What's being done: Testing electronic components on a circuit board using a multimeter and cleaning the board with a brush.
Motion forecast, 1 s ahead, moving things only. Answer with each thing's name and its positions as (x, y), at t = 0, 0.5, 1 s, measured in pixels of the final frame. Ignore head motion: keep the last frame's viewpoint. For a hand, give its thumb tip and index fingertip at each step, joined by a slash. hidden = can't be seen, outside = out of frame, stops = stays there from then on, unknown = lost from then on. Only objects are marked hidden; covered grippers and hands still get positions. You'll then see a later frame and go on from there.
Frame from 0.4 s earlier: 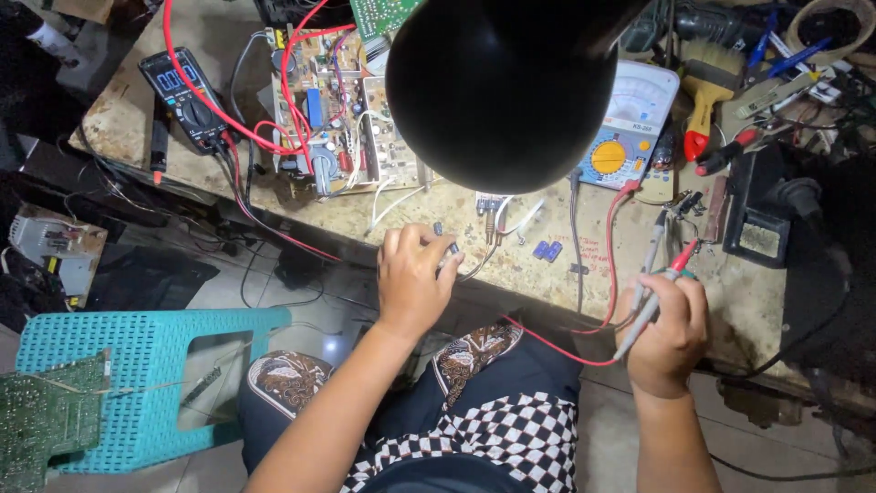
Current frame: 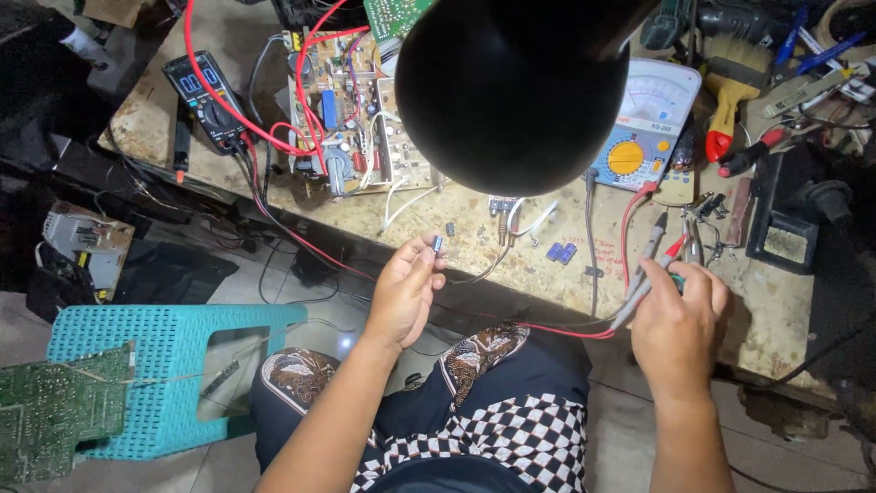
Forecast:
small blue capacitor: (438, 245) (431, 251) (422, 255)
left hand: (430, 252)/(437, 235) (430, 262)/(435, 234) (419, 263)/(421, 243)
right hand: (663, 289)/(641, 262) (665, 293)/(652, 266) (615, 292)/(616, 279)

